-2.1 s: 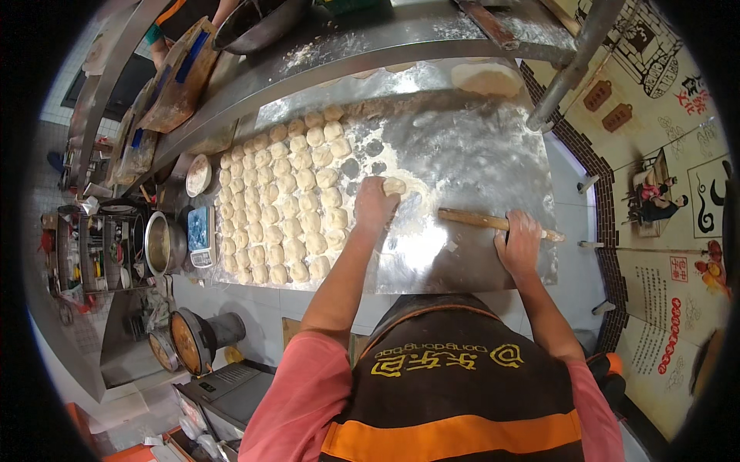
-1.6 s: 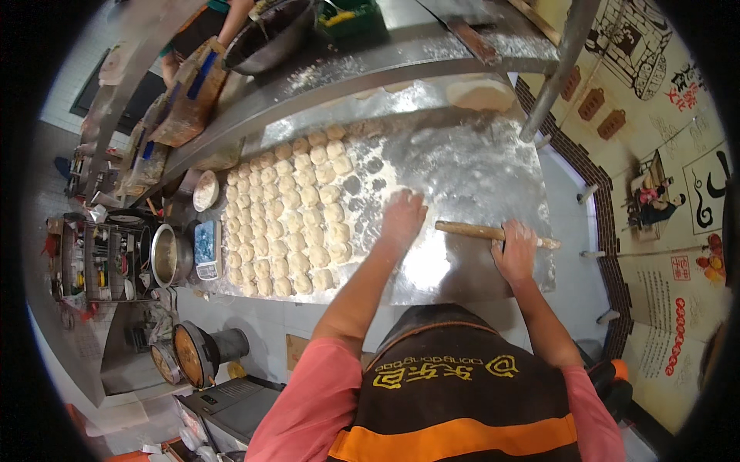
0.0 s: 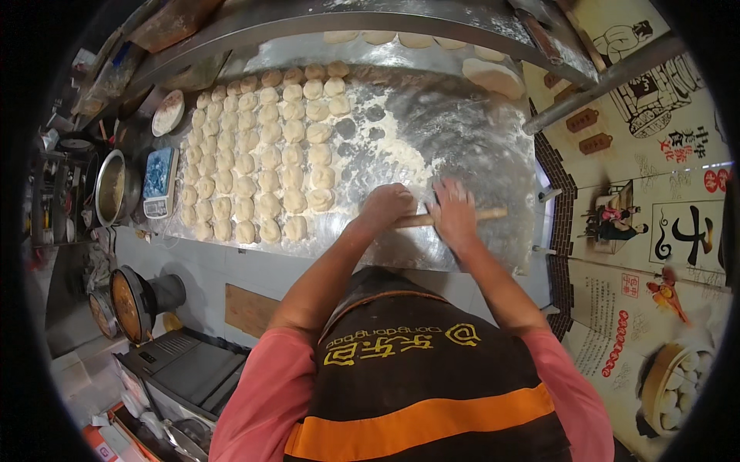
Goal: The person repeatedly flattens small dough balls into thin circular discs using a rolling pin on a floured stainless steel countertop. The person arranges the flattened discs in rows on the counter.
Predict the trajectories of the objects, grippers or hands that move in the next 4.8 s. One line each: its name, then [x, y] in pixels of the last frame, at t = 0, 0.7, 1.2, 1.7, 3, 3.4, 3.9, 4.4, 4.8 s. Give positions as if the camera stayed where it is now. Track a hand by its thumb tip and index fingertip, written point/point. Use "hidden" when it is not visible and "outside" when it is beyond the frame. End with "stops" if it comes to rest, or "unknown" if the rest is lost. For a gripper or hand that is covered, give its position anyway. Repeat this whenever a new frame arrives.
wooden rolling pin: [437, 218] [440, 238] [438, 240] [437, 234] [435, 215] [440, 234] [439, 234] [437, 227] [430, 162]
piece of white dough: [410, 201] [407, 213] [409, 209] [408, 210] [408, 204] [407, 204] [403, 206] [400, 208] [436, 194]
left hand: [407, 203]/[408, 195] [405, 198]/[405, 196] [402, 201]/[401, 197] [404, 200]/[402, 197] [399, 199]/[401, 192] [400, 197]/[397, 189] [400, 200]/[397, 195] [400, 206]/[392, 191] [421, 211]/[431, 194]
right hand: [428, 209]/[437, 188] [430, 240]/[437, 217] [429, 241]/[436, 218] [429, 237]/[434, 213] [423, 204]/[430, 184] [428, 237]/[433, 216] [428, 238]/[433, 216] [426, 229]/[431, 208] [457, 184]/[428, 186]

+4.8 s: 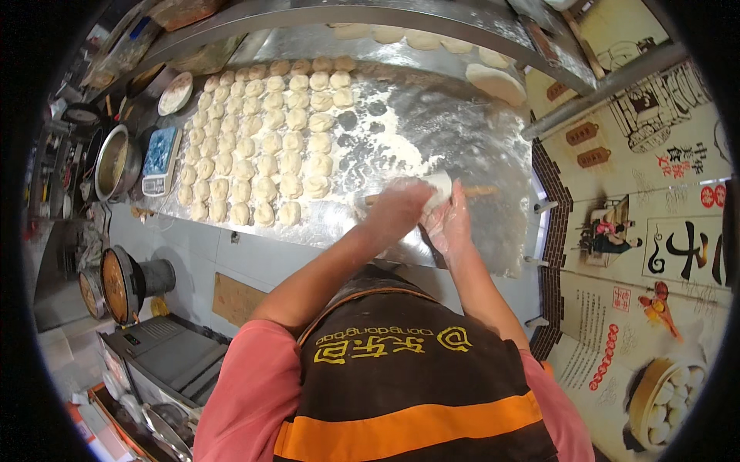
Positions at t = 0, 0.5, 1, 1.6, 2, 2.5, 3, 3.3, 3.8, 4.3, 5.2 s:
wooden rolling pin: [432, 195] [432, 195] [432, 195] [432, 195] [432, 195] [432, 195] [432, 195] [432, 195] [432, 195] [432, 195] [442, 177]
piece of white dough: [434, 189] [444, 203] [450, 212] [461, 223] [460, 219] [429, 189] [439, 89] [461, 82] hidden hidden hidden
piece of white dough: [343, 98] [343, 98] [343, 98] [343, 98] [343, 98] [343, 98] [343, 98] [343, 98] [343, 98] [343, 98] [378, 135]
left hand: [418, 205]/[428, 189] [429, 204]/[429, 193] [443, 209]/[437, 199] [393, 103]/[390, 103] [362, 12]/[358, 9] [428, 161]/[442, 177] [441, 76]/[445, 78] [462, 61]/[466, 63] [459, 71]/[459, 66] [438, 97]/[430, 89] [378, 144]/[378, 125]
right hand: [455, 182]/[426, 182] [471, 193]/[446, 187] [473, 204]/[450, 197] [475, 220]/[467, 211] [469, 216]/[464, 207] [446, 189]/[456, 172] [488, 237]/[500, 226] [489, 239]/[500, 228] [488, 244]/[500, 229] [489, 249]/[501, 231] [441, 195]/[435, 183]

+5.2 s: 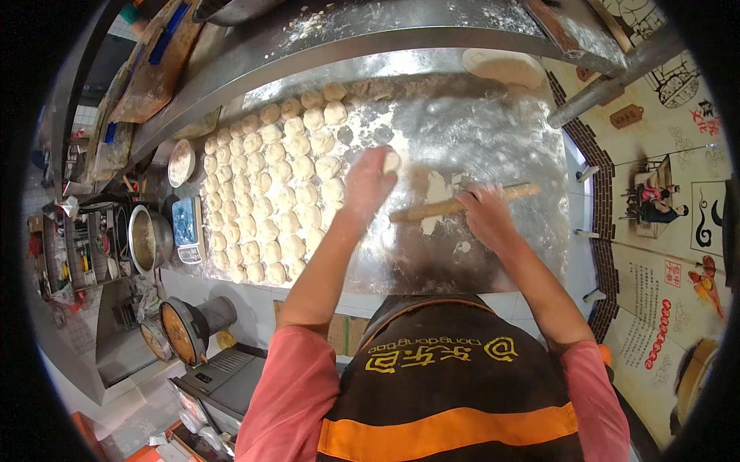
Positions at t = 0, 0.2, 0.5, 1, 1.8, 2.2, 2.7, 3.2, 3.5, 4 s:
wooden rolling pin: [465, 202] [486, 233] [489, 234] [495, 238] [485, 235] [482, 216] [476, 219] [480, 219] [484, 234] [479, 224]
piece of white dough: [388, 163] [403, 176] [398, 182] [412, 184] [433, 187] [442, 200] [442, 211] [443, 211] stops
left hand: [392, 172]/[386, 151] [403, 186]/[393, 165] [398, 190]/[396, 174] [435, 212]/[437, 202] [442, 201]/[428, 176] [457, 211]/[437, 183] [438, 207]/[430, 202] [449, 215]/[439, 209] [450, 206]/[447, 202] [456, 215]/[444, 206]
right hand: [470, 211]/[462, 199] [491, 239]/[483, 227] [495, 244]/[490, 227] [498, 247]/[492, 228] [490, 242]/[483, 224] [466, 197]/[470, 173] [459, 202]/[466, 179] [463, 210]/[468, 185] [472, 232]/[475, 211] [468, 219]/[469, 201]

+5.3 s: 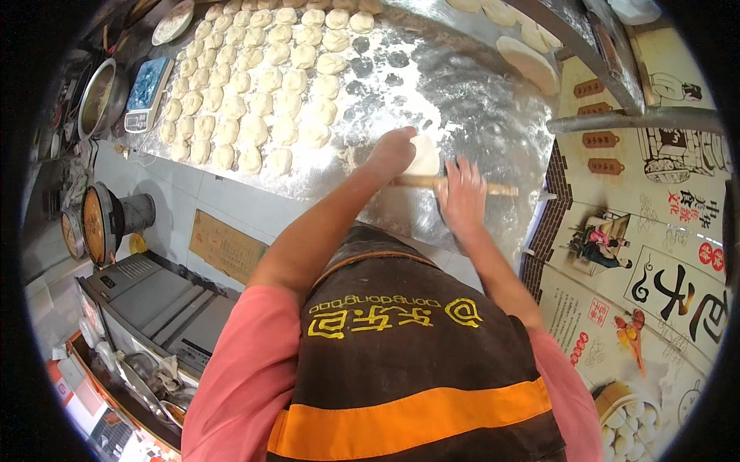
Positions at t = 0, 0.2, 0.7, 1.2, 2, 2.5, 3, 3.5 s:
wooden rolling pin: [444, 184] [440, 160] [454, 164] [488, 190] [496, 190] [500, 183] stops
piece of white dough: [420, 158] [423, 154] [426, 152] [440, 93] hidden hidden hidden hidden
left hand: [411, 144]/[415, 140] [420, 148]/[416, 140] [422, 153]/[415, 142] [446, 92]/[438, 82] [488, 47]/[479, 34] [420, 191]/[413, 171] [418, 186]/[411, 171] [422, 178]/[411, 164]
right hand: [441, 177]/[453, 158] [442, 139]/[454, 123] [437, 147]/[449, 129] [482, 198]/[492, 184] [493, 198]/[507, 184] [493, 189]/[507, 177] stops

